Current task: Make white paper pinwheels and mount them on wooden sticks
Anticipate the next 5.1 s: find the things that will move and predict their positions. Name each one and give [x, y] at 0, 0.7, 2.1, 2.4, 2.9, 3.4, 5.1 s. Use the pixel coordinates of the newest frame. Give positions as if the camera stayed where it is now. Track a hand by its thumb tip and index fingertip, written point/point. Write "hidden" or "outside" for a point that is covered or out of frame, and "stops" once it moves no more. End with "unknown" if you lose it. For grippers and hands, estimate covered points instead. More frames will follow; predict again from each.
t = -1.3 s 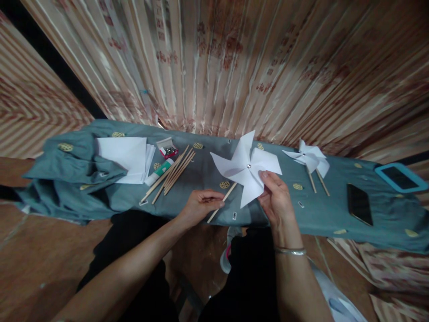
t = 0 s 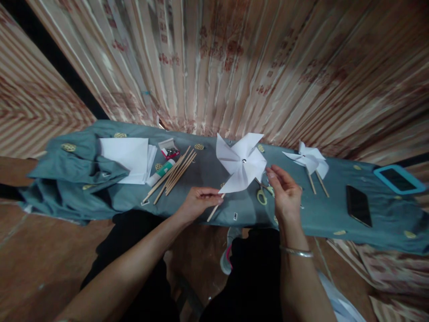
white paper pinwheel on a wooden stick: [243, 163] [239, 159] [239, 158] [237, 156] [233, 153] [231, 152] [300, 150]
left hand: [227, 202]/[223, 196] [225, 199]/[222, 192] [226, 200]/[223, 193] [225, 198]/[222, 191] [223, 195]/[220, 188] [223, 194]/[219, 187] [231, 200]/[228, 193]
right hand: [269, 173]/[272, 168] [252, 178]/[252, 183] [269, 172]/[270, 169] [268, 174]/[265, 176] [251, 179]/[251, 182] [235, 182]/[235, 190] [299, 169]/[304, 174]

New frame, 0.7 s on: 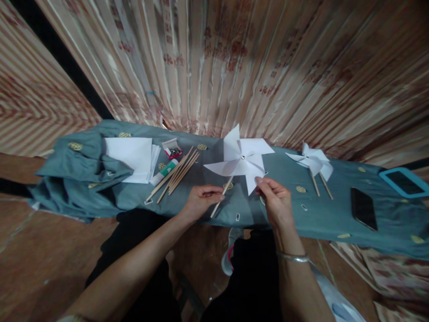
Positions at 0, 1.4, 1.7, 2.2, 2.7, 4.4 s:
white paper pinwheel on a wooden stick: [242, 159] [242, 158] [241, 157] [236, 153] [234, 153] [304, 151]
right hand: [255, 179]/[255, 183] [272, 173]/[274, 169] [271, 175]/[268, 177] [254, 179]/[254, 182] [238, 183]/[238, 190] [302, 171]/[307, 175]

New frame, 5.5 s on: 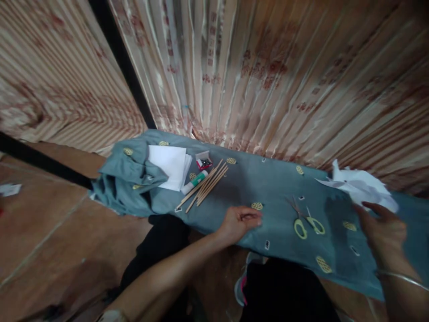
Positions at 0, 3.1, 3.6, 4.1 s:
square white paper sheet: [170, 165] hidden [241, 173] [262, 199]
left hand: [268, 225]/[263, 217] [254, 222]/[257, 220] [239, 210]/[244, 209] [241, 212]/[238, 182]

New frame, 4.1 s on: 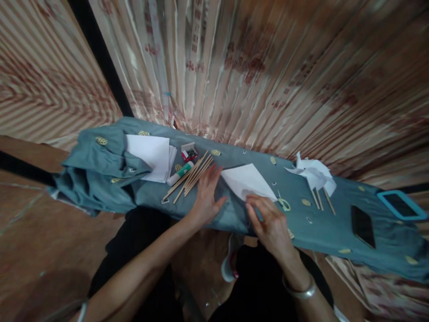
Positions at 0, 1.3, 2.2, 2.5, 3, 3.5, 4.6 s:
square white paper sheet: [247, 182] [225, 192] [224, 192] [225, 192] [226, 195] [229, 192] [232, 201]
left hand: [227, 198]/[224, 171] [222, 224]/[226, 204] [222, 225]/[224, 203] [222, 224]/[224, 203] [207, 221]/[211, 201] [210, 220]/[214, 200] [220, 207]/[216, 177]
right hand: [249, 207]/[243, 204] [241, 192]/[238, 193] [236, 195]/[237, 189] [230, 202]/[237, 190] [257, 215]/[261, 202] [247, 206]/[245, 203] [244, 207]/[234, 198]

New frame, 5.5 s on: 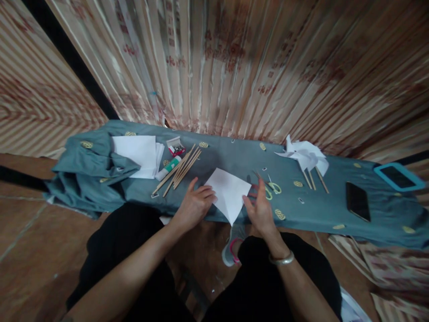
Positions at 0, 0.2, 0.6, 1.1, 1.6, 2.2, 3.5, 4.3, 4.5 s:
square white paper sheet: [228, 193] [224, 195] [216, 194] stops
left hand: [213, 200]/[217, 202] [209, 203]/[215, 204] [202, 207]/[205, 206] [197, 201]/[202, 188] [220, 221]/[221, 199] [219, 219]/[221, 198] [217, 218]/[220, 198] [183, 221]/[194, 200] [181, 222]/[192, 201]
right hand: [243, 196]/[254, 179] [244, 205]/[234, 189] [236, 207]/[231, 207] [229, 192]/[230, 195] [229, 192]/[231, 195] [229, 192]/[231, 195] [223, 201]/[218, 198] [238, 202]/[237, 204] [245, 201]/[244, 204]

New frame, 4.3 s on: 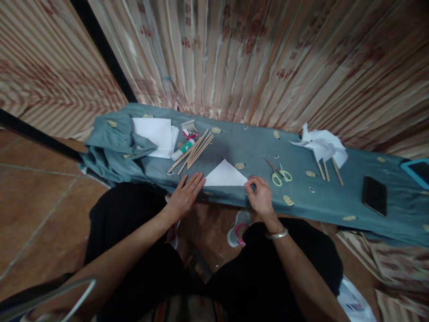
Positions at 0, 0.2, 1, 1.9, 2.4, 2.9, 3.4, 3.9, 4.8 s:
square white paper sheet: [225, 175] [225, 175] [224, 175] [224, 154] [239, 155] [242, 147] [244, 132] [234, 109] [245, 115]
green-handled scissors: [278, 173] [278, 173] [278, 173] [278, 173] [278, 173] [278, 172] [276, 172] [249, 167] [244, 168]
left hand: [194, 198]/[205, 180] [192, 198]/[203, 181] [193, 196]/[202, 180] [199, 140]/[212, 143] [219, 149]/[224, 149] [229, 135]/[227, 135] [229, 124]/[228, 123] [218, 110]/[215, 107] [228, 117]/[225, 116]
right hand: [247, 184]/[246, 186] [254, 184]/[253, 187] [245, 178]/[246, 179] [246, 173]/[246, 173] [252, 166]/[248, 171] [277, 169]/[277, 168] [273, 172]/[276, 173] [256, 168]/[243, 160] [244, 170]/[234, 161]

